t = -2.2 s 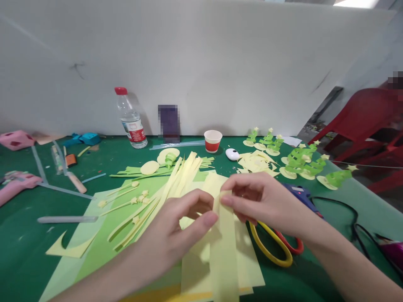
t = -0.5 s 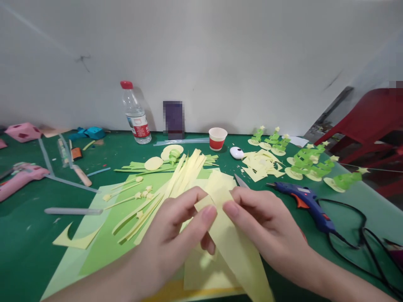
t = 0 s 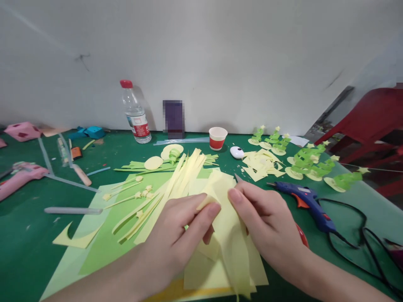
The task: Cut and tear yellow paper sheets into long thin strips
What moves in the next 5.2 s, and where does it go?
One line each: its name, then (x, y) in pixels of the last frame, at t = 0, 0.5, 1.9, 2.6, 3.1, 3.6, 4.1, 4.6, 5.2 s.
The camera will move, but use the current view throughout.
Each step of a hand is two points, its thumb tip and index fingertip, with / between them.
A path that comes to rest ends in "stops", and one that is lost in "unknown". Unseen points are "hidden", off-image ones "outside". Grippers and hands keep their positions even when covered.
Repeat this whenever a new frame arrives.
long yellow paper strip: (231, 239) (235, 236) (222, 222) (226, 236) (226, 232) (225, 229) (222, 221) stops
left hand: (213, 203)/(204, 243) (219, 208)/(205, 248) (212, 207)/(200, 244) (210, 205)/(201, 244) (218, 208)/(199, 245) (208, 196)/(197, 231) (207, 199)/(203, 237) (211, 202)/(201, 239) (216, 203)/(200, 229)
right hand: (228, 192)/(252, 223) (227, 189)/(248, 217) (219, 204)/(234, 242) (222, 194)/(241, 228) (221, 200)/(240, 227) (220, 196)/(237, 223) (225, 187)/(239, 214) (219, 192)/(240, 218) (220, 188)/(234, 215)

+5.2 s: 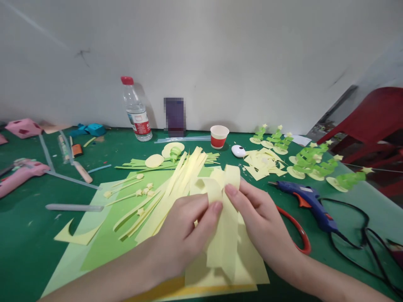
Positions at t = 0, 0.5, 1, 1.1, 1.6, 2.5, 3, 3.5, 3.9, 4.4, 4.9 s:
long yellow paper strip: (225, 222) (223, 222) (221, 218) (218, 218) (221, 212) (218, 193) (219, 192) (223, 189) (214, 185) (210, 191) (206, 187)
left hand: (219, 201)/(202, 228) (210, 197)/(197, 227) (208, 197)/(196, 228) (207, 195)/(197, 226) (210, 200)/(205, 229) (211, 196)/(213, 223) (209, 184)/(205, 213) (221, 211)/(210, 233) (192, 217)/(174, 234) (203, 205)/(203, 206) (208, 212)/(213, 202)
right hand: (224, 186)/(237, 214) (225, 193)/(246, 215) (224, 200)/(242, 223) (221, 200)/(237, 223) (223, 197)/(226, 222) (217, 195)/(220, 218) (209, 197)/(209, 216) (217, 182)/(213, 184) (228, 163)/(237, 169) (216, 181)/(213, 179) (226, 179)/(227, 173)

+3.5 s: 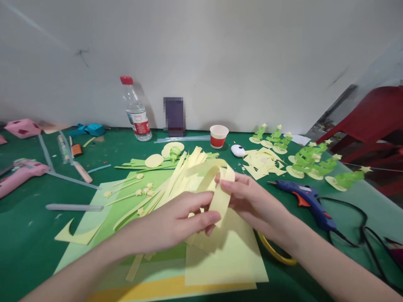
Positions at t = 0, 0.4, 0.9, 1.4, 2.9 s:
long yellow paper strip: (222, 189) (213, 185) (210, 191) (206, 186) (200, 180)
wide yellow paper piece: hidden (215, 221) (215, 221) (215, 221) (216, 207)
left hand: (220, 210)/(210, 232) (191, 216)/(174, 234) (202, 205)/(203, 205) (208, 211)/(213, 202) (205, 228)/(204, 199)
right hand: (216, 182)/(212, 184) (227, 163)/(237, 169) (215, 180)/(212, 179) (225, 179)/(226, 172) (220, 177)/(219, 167)

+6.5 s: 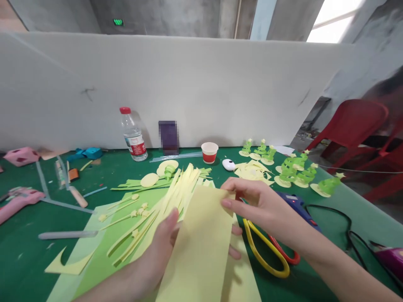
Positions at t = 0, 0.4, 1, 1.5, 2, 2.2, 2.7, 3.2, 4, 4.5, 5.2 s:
wide yellow paper piece: (200, 247) (200, 246) (196, 249) (191, 263) (190, 265) (189, 268) (186, 271) (188, 260) (194, 281) (183, 271) (193, 285)
left hand: (191, 207)/(234, 232) (191, 208)/(224, 241) (222, 236)/(216, 224) (212, 238)/(212, 254) (216, 243)/(207, 253) (216, 243)/(208, 254) (216, 235)/(203, 253) (212, 229)/(198, 243) (217, 256)/(190, 268) (208, 256)/(185, 261) (210, 260)/(187, 270)
right hand: (218, 199)/(222, 212) (220, 202)/(223, 214) (212, 219)/(218, 233) (208, 232)/(218, 259) (209, 233)/(214, 261) (208, 233)/(214, 258) (214, 231)/(224, 257) (220, 227)/(235, 232) (218, 246)/(216, 262) (243, 208)/(247, 218) (218, 258)/(215, 262)

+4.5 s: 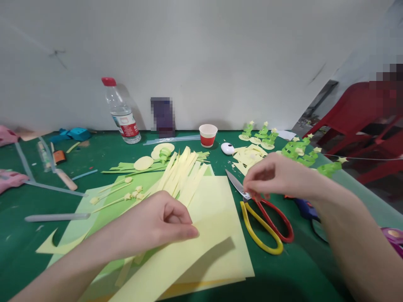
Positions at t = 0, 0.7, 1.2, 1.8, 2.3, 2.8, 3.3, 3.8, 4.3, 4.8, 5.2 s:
wide yellow paper piece: (176, 256) (188, 269) (182, 250) (198, 248) (206, 241) (217, 235) (223, 213) (223, 227) (229, 216) (232, 213) (228, 225)
left hand: (204, 240)/(179, 246) (206, 244)/(181, 255) (201, 237)/(179, 247) (215, 214)/(193, 240) (221, 223)/(177, 232) (225, 233)/(175, 234) (215, 230)/(176, 251) (210, 241)/(183, 274) (193, 207)/(189, 208) (203, 210)/(191, 225) (209, 212)/(212, 218)
right hand: (244, 191)/(247, 202) (215, 241)/(211, 245) (228, 196)/(226, 200) (202, 201)/(206, 216) (222, 174)/(226, 190) (235, 162)/(238, 177) (266, 136)/(270, 144) (254, 178)/(241, 163) (223, 209)/(229, 225) (220, 207)/(226, 220) (216, 219)/(216, 232)

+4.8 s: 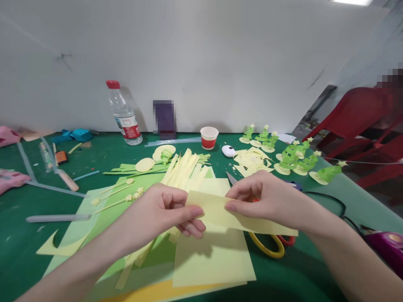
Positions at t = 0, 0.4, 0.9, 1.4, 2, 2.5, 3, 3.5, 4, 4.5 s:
wide yellow paper piece: (234, 215) (231, 227) (228, 231) (229, 233) (235, 222) (214, 211) (206, 208) (207, 216) (198, 192) (189, 198)
left hand: (206, 211)/(194, 226) (212, 213)/(214, 220) (197, 220)/(202, 230) (209, 213)/(213, 212) (189, 191)/(192, 195) (206, 210)/(206, 228) (190, 199)/(189, 219) (198, 202)/(198, 223) (154, 167)/(152, 181) (179, 191)/(177, 205)
right hand: (223, 208)/(229, 222) (218, 220)/(218, 233) (222, 224)/(222, 245) (225, 222)/(231, 242) (228, 210)/(236, 231) (211, 205)/(209, 214) (220, 196)/(220, 205) (217, 205)/(216, 212) (249, 190)/(257, 203) (256, 172)/(252, 171)

